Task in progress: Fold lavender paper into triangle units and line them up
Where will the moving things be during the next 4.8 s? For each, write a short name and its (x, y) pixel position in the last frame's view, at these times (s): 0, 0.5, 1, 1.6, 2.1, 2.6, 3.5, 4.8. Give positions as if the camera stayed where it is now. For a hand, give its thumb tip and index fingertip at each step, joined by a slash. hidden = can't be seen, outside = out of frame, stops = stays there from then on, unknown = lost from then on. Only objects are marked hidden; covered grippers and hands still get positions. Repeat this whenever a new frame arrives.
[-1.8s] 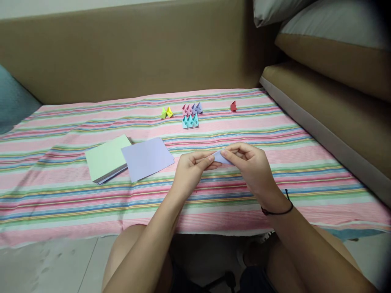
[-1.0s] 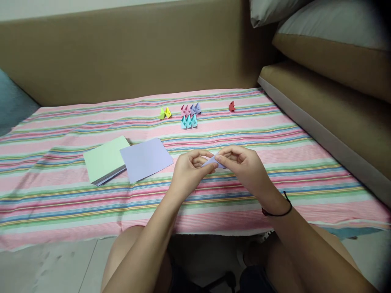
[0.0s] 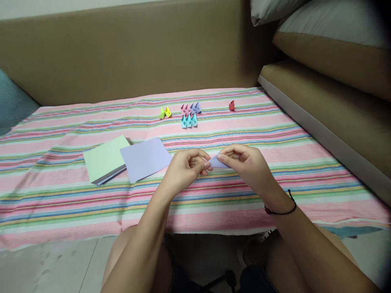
folded lavender paper piece: (218, 162) (214, 160) (210, 163) (214, 158) (213, 159) (214, 157) (213, 157) (211, 155)
left hand: (212, 162)/(211, 162) (219, 167)/(215, 168) (211, 160)/(208, 171) (215, 164)/(212, 168) (217, 163)/(208, 174) (212, 162)/(207, 175) (210, 157)/(209, 172) (210, 156)/(214, 147)
right hand: (217, 157)/(218, 158) (213, 164)/(213, 163) (212, 163)/(210, 166) (215, 160)/(216, 162) (216, 159)/(217, 162) (218, 157)/(217, 160) (219, 157)/(216, 153) (214, 156)/(206, 148)

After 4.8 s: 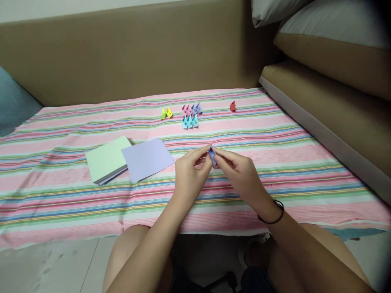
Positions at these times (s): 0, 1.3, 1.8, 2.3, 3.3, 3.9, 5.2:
left hand: (211, 157)/(215, 148) (211, 155)/(220, 150) (218, 162)/(215, 145) (215, 158)/(211, 148) (220, 163)/(213, 153) (214, 161)/(214, 161) (224, 166)/(217, 157)
right hand: (215, 157)/(207, 149) (223, 153)/(219, 148) (212, 167)/(217, 147) (218, 158)/(218, 149) (218, 160)/(217, 155) (219, 166)/(217, 164) (218, 165)/(224, 158)

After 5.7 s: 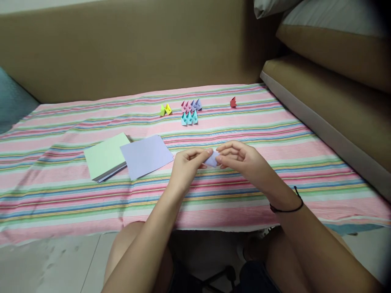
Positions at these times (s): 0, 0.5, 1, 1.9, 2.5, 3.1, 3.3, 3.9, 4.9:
folded lavender paper piece: (212, 160) (215, 151) (216, 156) (215, 155) (217, 159) (220, 160) (220, 163) (219, 165) (222, 160)
left hand: (215, 150)/(215, 156) (222, 158)/(211, 158) (217, 155)/(216, 156) (220, 161)/(221, 146) (220, 162)/(225, 153) (222, 165)/(219, 156) (221, 164)/(216, 157) (220, 166)/(215, 161) (224, 169)/(218, 164)
right hand: (215, 161)/(217, 154) (220, 153)/(220, 148) (218, 154)/(218, 153) (221, 154)/(219, 151) (221, 156)/(220, 154) (222, 158)/(220, 157) (219, 162)/(218, 160) (220, 163)/(218, 162) (223, 155)/(221, 155)

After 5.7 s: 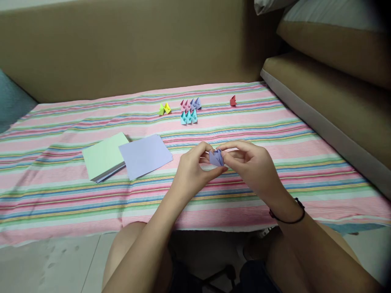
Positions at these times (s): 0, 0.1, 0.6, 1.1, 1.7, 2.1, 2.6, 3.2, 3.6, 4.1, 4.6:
left hand: (227, 168)/(216, 159) (227, 168)/(216, 160) (227, 167)/(217, 162) (223, 169)/(217, 163) (225, 175)/(219, 164) (227, 172)/(219, 164) (215, 153)/(209, 153) (217, 160)/(204, 155) (216, 163)/(207, 161) (217, 160)/(197, 162) (216, 160)/(203, 152)
right hand: (223, 155)/(218, 153) (224, 156)/(218, 153) (222, 155)/(220, 154) (225, 158)/(217, 155) (227, 161)/(224, 159) (226, 161)/(223, 161) (230, 149)/(228, 150) (228, 151)/(230, 153) (232, 159)/(224, 159) (222, 161)/(229, 160) (218, 160)/(222, 160)

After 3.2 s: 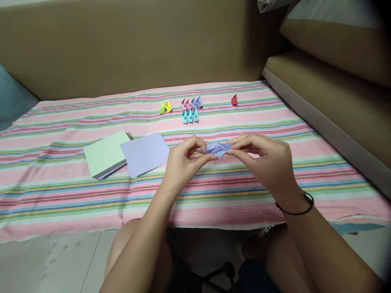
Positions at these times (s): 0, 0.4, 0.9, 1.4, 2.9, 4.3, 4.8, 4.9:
left hand: (219, 158)/(205, 154) (217, 162)/(208, 160) (219, 159)/(198, 160) (217, 158)/(204, 151) (211, 162)/(216, 164) (223, 157)/(208, 144) (221, 154)/(211, 142) (218, 153)/(213, 142)
right hand: (230, 150)/(231, 151) (233, 158)/(225, 157) (223, 160)/(230, 159) (220, 159)/(223, 159) (222, 159)/(216, 158) (222, 153)/(227, 153) (227, 151)/(231, 148) (227, 152)/(231, 151)

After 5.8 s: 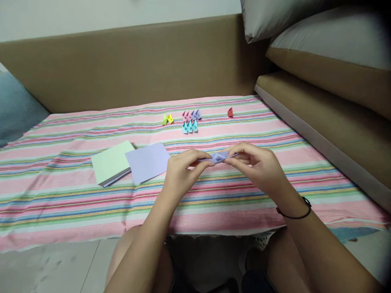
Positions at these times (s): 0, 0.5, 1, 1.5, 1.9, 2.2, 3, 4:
folded lavender paper piece: (219, 157) (219, 158) (215, 165) (217, 158) (217, 159) (218, 160) (217, 160) (217, 163)
left hand: (214, 164)/(214, 161) (215, 163)/(211, 159) (221, 168)/(218, 163) (220, 163)/(216, 161) (219, 159)/(215, 161) (223, 164)/(217, 164) (224, 170)/(217, 164) (218, 166)/(221, 167)
right hand: (225, 161)/(228, 159) (228, 158)/(230, 161) (221, 164)/(224, 166) (219, 163)/(222, 160) (222, 153)/(220, 160) (218, 157)/(225, 169) (219, 159)/(225, 168) (219, 163)/(220, 163)

